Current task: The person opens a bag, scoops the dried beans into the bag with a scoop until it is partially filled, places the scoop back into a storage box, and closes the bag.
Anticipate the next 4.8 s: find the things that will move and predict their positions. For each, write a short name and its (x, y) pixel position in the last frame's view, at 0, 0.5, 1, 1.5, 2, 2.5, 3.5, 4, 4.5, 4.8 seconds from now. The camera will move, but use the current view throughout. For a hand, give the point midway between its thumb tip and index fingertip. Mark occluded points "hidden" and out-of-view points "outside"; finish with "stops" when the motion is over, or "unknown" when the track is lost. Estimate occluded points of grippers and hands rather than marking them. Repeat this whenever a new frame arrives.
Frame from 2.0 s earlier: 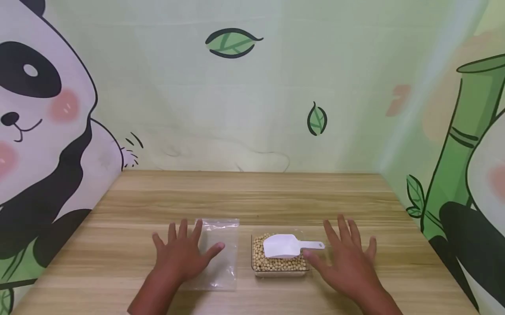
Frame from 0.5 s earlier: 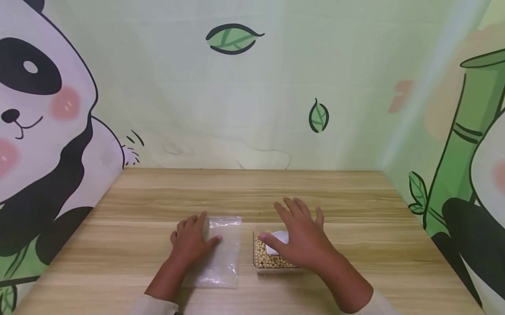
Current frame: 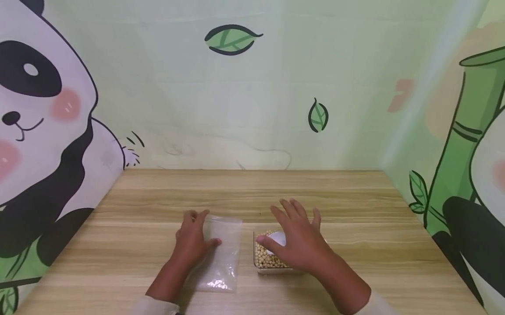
clear plastic zip bag: (217, 255) (218, 259) (218, 257) (220, 252) (232, 257) (239, 257) (234, 251) (245, 255) (246, 272) (245, 274)
left hand: (214, 218) (213, 213) (210, 209) (209, 204) (217, 206) (224, 213) (228, 243) (242, 253) (238, 259) (234, 261)
right hand: (262, 217) (257, 219) (255, 219) (254, 216) (251, 233) (251, 237) (239, 263) (246, 263) (263, 259) (269, 256)

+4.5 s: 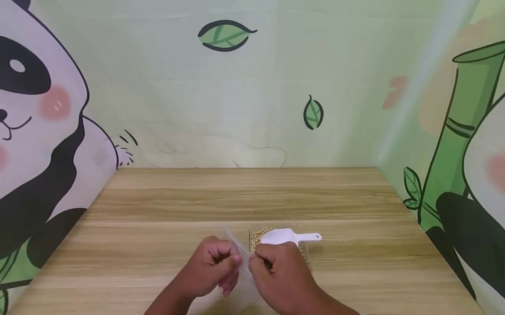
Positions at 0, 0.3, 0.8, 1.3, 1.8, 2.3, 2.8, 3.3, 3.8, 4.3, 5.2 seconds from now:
clear plastic zip bag: (241, 271) (240, 272) (241, 254) (240, 248) (239, 260) (240, 260) (245, 260) (241, 261) (251, 252) (253, 251) (254, 249)
left hand: (233, 258) (229, 260) (216, 250) (216, 246) (223, 253) (229, 247) (233, 250) (242, 225) (254, 238) stops
right hand: (259, 258) (264, 255) (279, 242) (279, 241) (258, 244) (253, 240) (237, 256) (247, 243) (250, 231) (253, 227) (261, 214)

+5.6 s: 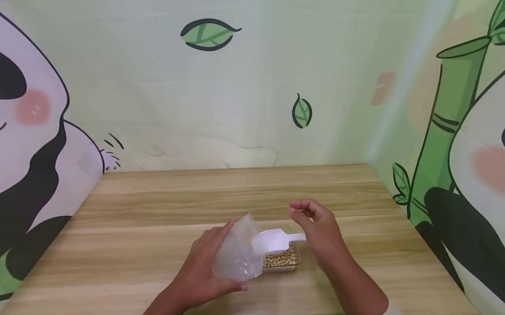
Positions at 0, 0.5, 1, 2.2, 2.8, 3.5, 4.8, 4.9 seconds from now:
white plastic scoop: (276, 241) (276, 241) (279, 241) (286, 234) (294, 242) stops
right hand: (283, 204) (309, 215) (300, 226) (306, 222) (306, 220) (297, 223) (294, 227) (294, 226)

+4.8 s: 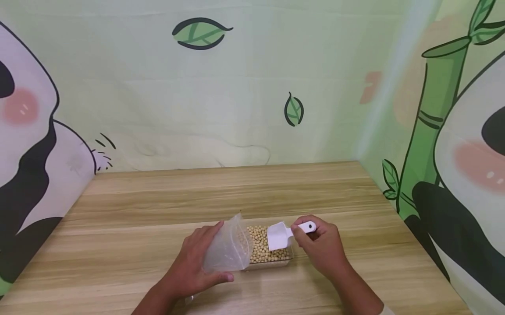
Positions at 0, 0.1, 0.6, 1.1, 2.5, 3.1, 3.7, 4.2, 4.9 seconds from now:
white plastic scoop: (285, 234) (285, 234) (283, 233) (280, 235) (269, 234) (269, 232) (284, 221) (292, 227) (290, 231)
right hand: (287, 223) (287, 223) (289, 220) (289, 221) (283, 218) (282, 220) (294, 211) (292, 216) (289, 217)

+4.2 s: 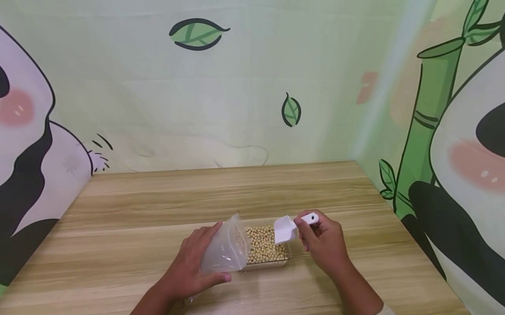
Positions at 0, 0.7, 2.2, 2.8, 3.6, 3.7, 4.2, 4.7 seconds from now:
white plastic scoop: (290, 227) (287, 231) (280, 233) (280, 227) (266, 234) (265, 235) (273, 229) (287, 222)
right hand: (289, 216) (287, 217) (291, 217) (293, 212) (277, 222) (277, 224) (285, 218) (292, 214)

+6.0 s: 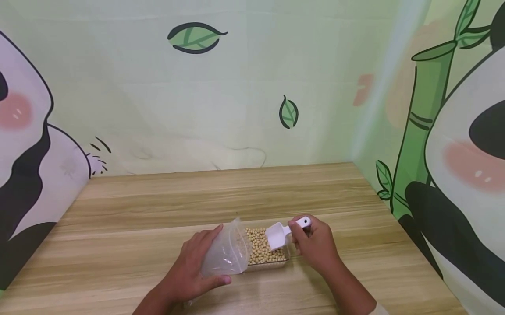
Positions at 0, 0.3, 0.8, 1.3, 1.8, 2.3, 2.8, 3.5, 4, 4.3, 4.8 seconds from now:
white plastic scoop: (282, 234) (280, 235) (278, 235) (276, 237) (278, 231) (273, 227) (265, 234) (274, 227) (283, 224) (283, 229) (282, 231)
right hand: (283, 220) (283, 219) (285, 221) (286, 221) (291, 217) (287, 214) (279, 219) (286, 214) (292, 213) (284, 219) (279, 223)

